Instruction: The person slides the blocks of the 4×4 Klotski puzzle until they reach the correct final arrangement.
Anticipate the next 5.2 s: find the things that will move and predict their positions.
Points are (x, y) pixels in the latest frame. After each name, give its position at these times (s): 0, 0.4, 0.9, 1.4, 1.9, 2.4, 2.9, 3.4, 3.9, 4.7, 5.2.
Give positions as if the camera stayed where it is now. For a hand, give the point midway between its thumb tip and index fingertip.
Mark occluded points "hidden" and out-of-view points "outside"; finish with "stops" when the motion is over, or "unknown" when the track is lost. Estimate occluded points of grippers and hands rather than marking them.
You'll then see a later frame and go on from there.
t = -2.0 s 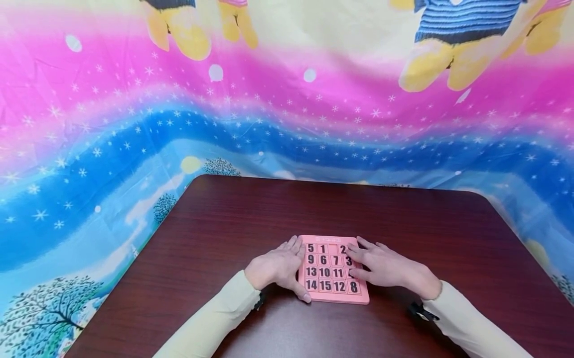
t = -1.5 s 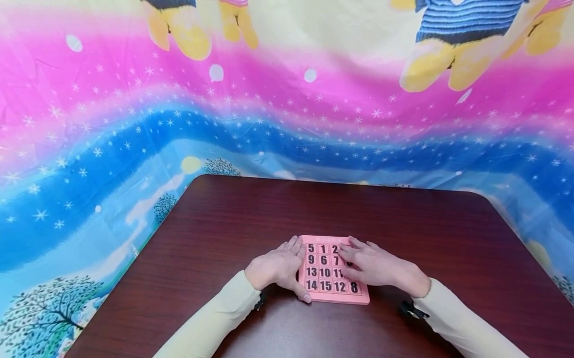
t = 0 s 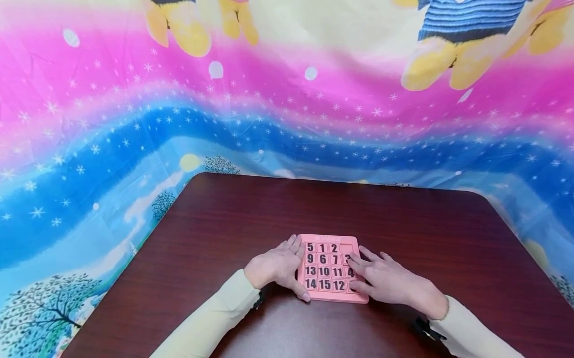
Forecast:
pink number 4 tile: (351, 272) (351, 272) (351, 272) (350, 272) (349, 260) stops
pink number 8 tile: (353, 287) (353, 287) (353, 287) (353, 287) (353, 287) (353, 287) (353, 287) (351, 279) (351, 272) stops
pink number 12 tile: (339, 285) (339, 285) (339, 285) (339, 285) (339, 285) (339, 285) (339, 285) (339, 285) (339, 285) (340, 285) (352, 287)
right hand: (352, 273) (351, 263) (357, 272) (355, 290) (354, 278) (359, 295) (358, 314) (358, 304) (355, 298) (344, 307) (357, 308)

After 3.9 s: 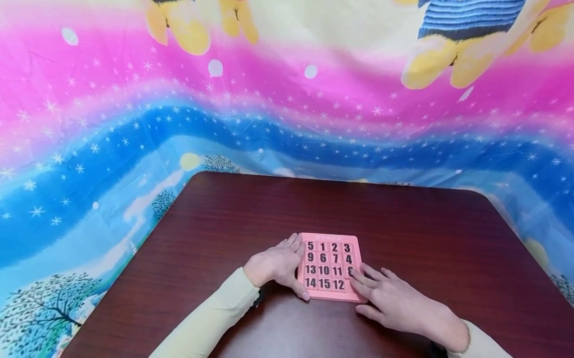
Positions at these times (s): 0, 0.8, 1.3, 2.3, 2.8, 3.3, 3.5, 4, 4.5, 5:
pink number 12 tile: (338, 284) (340, 284) (352, 286) hidden hidden hidden hidden hidden hidden hidden
pink number 15 tile: (325, 283) (325, 283) (325, 283) (325, 283) (329, 284) (337, 285) (337, 284) hidden hidden hidden
pink number 14 tile: (310, 282) (310, 282) (310, 282) (310, 282) (310, 282) (310, 282) (310, 282) (310, 282) (312, 283) (323, 283)
right hand: (355, 297) (344, 306) (357, 307) (331, 305) (335, 304) (344, 306) (342, 302) (324, 302) (321, 303) (331, 302)

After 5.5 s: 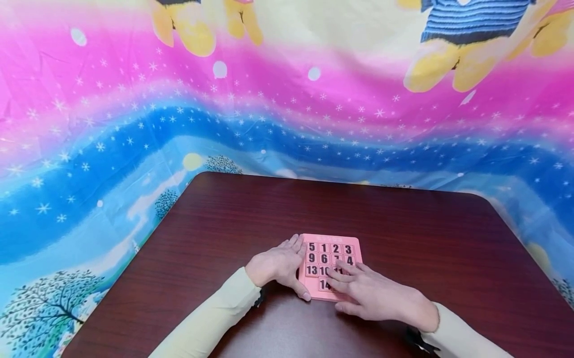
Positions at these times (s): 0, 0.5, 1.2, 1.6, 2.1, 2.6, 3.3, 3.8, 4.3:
pink number 13 tile: (311, 270) (311, 270) (312, 279) stops
pink number 9 tile: (311, 258) (311, 258) (311, 258) (311, 258) (312, 258) (312, 259) (312, 269) stops
right hand: (333, 296) (318, 285) (318, 298) (319, 304) (319, 278) (317, 276) (316, 288) (318, 277) (317, 262)

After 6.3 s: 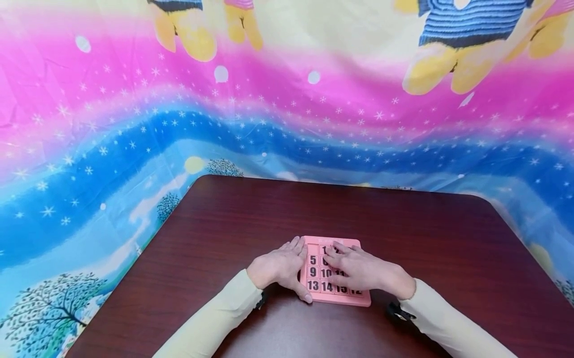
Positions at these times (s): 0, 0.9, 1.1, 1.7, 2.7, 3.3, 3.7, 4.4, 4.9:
pink number 2 tile: (336, 250) (336, 250) (336, 250) (336, 250) (324, 251) stops
pink number 1 tile: (325, 250) (313, 249) stops
right hand: (329, 268) (321, 267) (334, 268) (342, 272) (329, 271) (357, 269) (354, 273) (344, 272) (341, 275)

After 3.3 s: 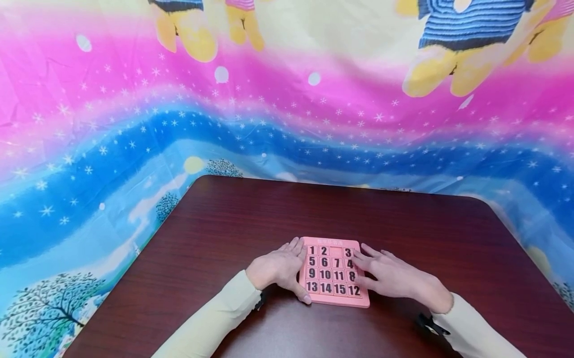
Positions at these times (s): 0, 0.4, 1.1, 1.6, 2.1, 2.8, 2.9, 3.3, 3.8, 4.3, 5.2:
pink number 3 tile: (348, 253) (348, 253) (339, 252) stops
pink number 4 tile: (350, 264) (350, 264) hidden hidden (349, 264) (348, 262) (349, 261) (347, 254) stops
right hand: (356, 270) (354, 274) (343, 274) (340, 276) (343, 286) (341, 280) (341, 279) (339, 272) (340, 270) (346, 301) (343, 290)

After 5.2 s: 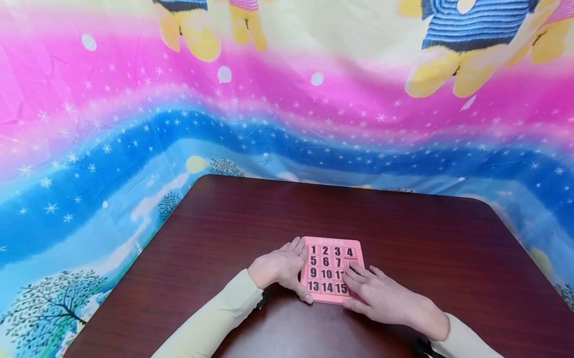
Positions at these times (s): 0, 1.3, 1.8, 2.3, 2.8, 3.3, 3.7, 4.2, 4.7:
pink number 15 tile: (342, 288) (342, 288) (342, 288) (341, 288) (352, 288) stops
right hand: (345, 290) (354, 310) (353, 302) (342, 315) (350, 315) (349, 311) (327, 310) (338, 308) (344, 312)

